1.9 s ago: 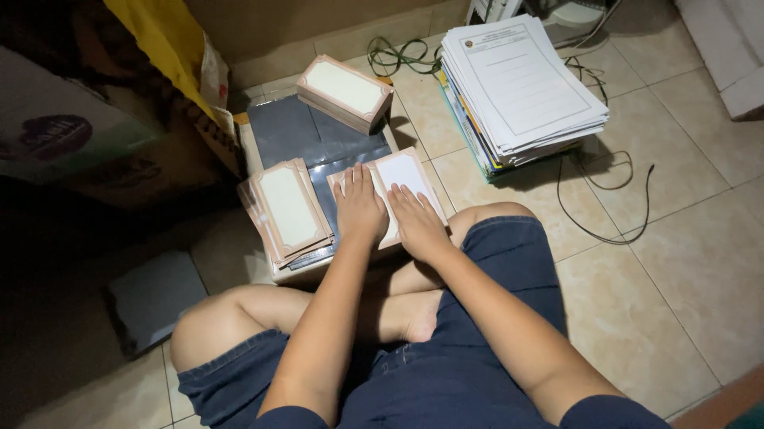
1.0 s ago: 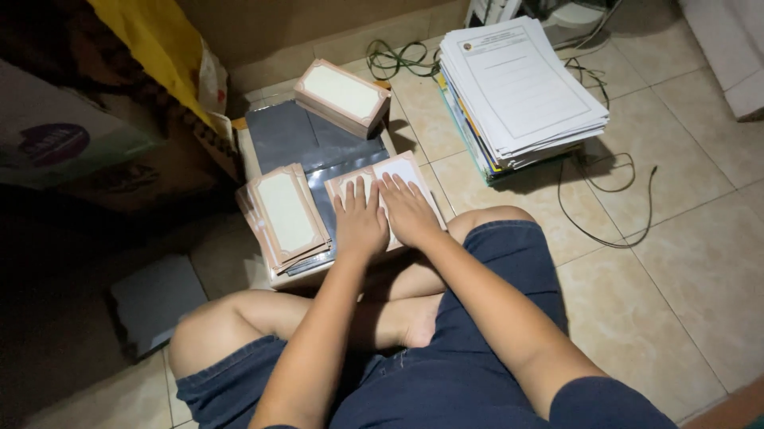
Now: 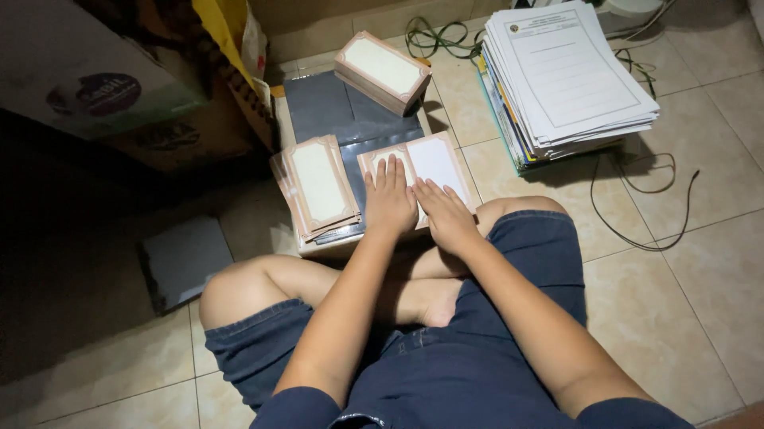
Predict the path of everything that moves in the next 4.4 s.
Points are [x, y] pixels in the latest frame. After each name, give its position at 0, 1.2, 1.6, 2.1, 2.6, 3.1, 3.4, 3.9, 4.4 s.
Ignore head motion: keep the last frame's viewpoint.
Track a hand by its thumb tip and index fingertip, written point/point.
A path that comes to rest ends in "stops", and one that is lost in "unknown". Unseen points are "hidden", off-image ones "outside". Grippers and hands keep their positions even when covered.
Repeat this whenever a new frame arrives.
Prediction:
pink-bordered paper card: [389, 185] [321, 178] [318, 186] stops
pink-bordered paper card: [436, 167] [422, 186] [421, 184] [415, 175] [418, 176] [418, 171] [413, 180] [397, 187] [396, 186]
left hand: [408, 190]/[398, 163] [337, 220]/[344, 190] [422, 208]/[430, 186] [417, 182]/[418, 177] [414, 182]/[414, 176] [418, 184]/[415, 178] [412, 185]/[410, 174] [418, 189]/[407, 161] [416, 173]/[410, 148]
right hand: [433, 211]/[413, 187] [459, 195]/[473, 177] [454, 197]/[471, 182] [428, 204]/[426, 190] [418, 221]/[429, 194] [416, 236]/[408, 215] [429, 199]/[427, 177] [429, 204]/[425, 179] [439, 222]/[424, 194]

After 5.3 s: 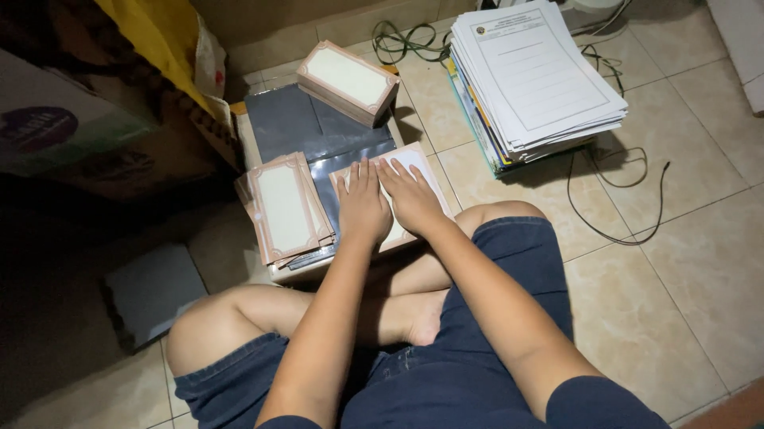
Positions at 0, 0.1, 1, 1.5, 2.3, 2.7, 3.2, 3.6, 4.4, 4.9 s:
left hand: [379, 192]/[373, 165] [379, 191]/[371, 164] [376, 194]/[369, 165] [379, 195]/[380, 164] [388, 197]/[389, 171] [384, 191]/[381, 165] [381, 189]/[372, 163] [386, 192]/[380, 165] [381, 195]/[366, 168] [380, 194]/[367, 168]
right hand: [397, 192]/[377, 168] [399, 201]/[378, 179] [412, 219]/[394, 193] [414, 229]/[388, 205] [408, 211]/[389, 187] [412, 221]/[394, 194] [408, 223]/[395, 196] [401, 210]/[391, 188] [403, 210]/[383, 189] [407, 213]/[396, 191]

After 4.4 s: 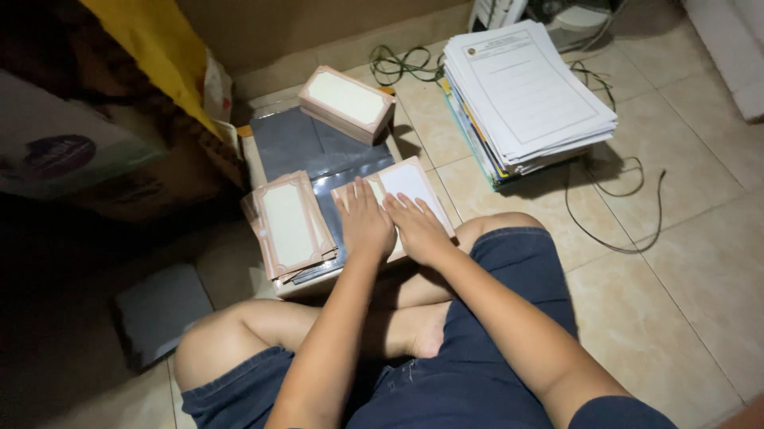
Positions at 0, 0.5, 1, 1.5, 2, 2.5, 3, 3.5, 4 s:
left hand: [381, 209]/[366, 184] [379, 208]/[367, 183] [380, 194]/[372, 172] [383, 201]/[378, 178] [387, 210]/[381, 186] [387, 221]/[381, 196] [385, 219]/[376, 193] [382, 217]/[372, 191] [398, 268]/[393, 228]
right hand: [402, 224]/[383, 203] [406, 226]/[395, 205] [399, 225]/[390, 202] [398, 224]/[389, 203] [397, 212]/[389, 190] [396, 223]/[388, 201] [400, 223]/[386, 202] [397, 227]/[385, 203] [388, 202]/[375, 188]

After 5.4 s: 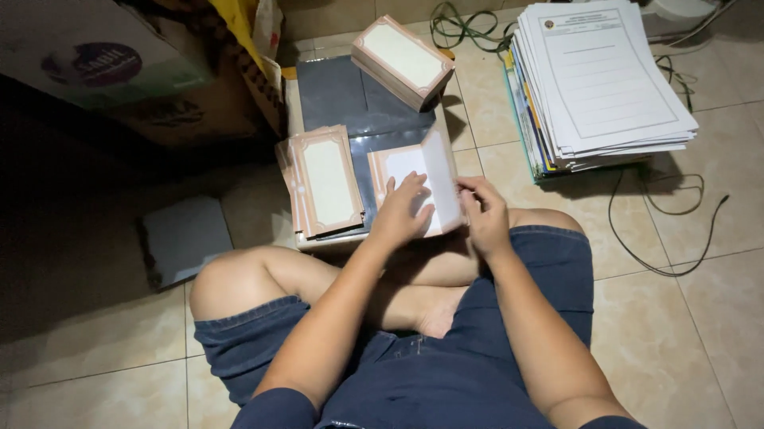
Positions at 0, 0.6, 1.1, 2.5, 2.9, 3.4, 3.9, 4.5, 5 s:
pink-bordered paper card: [424, 186] [425, 187] [403, 183] [398, 187] [395, 186] [396, 184] stops
left hand: [432, 209]/[428, 196] [422, 192]/[418, 177] [424, 195]/[411, 157] [417, 174]/[416, 147] [415, 177]/[414, 150] [412, 175]/[407, 146] [415, 175]/[409, 147] [421, 176]/[414, 148] [422, 185]/[414, 156]
right hand: [462, 190]/[454, 179] [460, 210]/[457, 181] [439, 206]/[425, 179] [439, 215]/[429, 185] [429, 187]/[420, 162] [428, 174]/[412, 146] [437, 198]/[422, 168] [434, 197]/[428, 171] [437, 201]/[431, 176]

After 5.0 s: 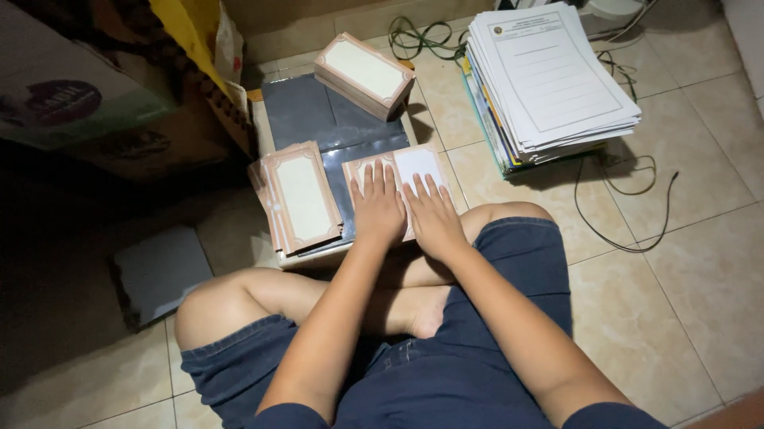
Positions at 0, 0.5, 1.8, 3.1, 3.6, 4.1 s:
pink-bordered paper card: [376, 194] [378, 211] [305, 195] stops
pink-bordered paper card: [420, 170] [405, 184] [409, 184] [407, 187] [407, 176] [400, 185]
left hand: [398, 196]/[388, 169] [383, 261]/[405, 227] [412, 218]/[411, 201] [401, 188]/[403, 188] [402, 186]/[401, 187] [393, 190]/[399, 181]
right hand: [415, 210]/[406, 187] [421, 209]/[411, 191] [433, 203]/[433, 181] [370, 279]/[357, 263] [397, 246]/[385, 223] [422, 211]/[417, 193]

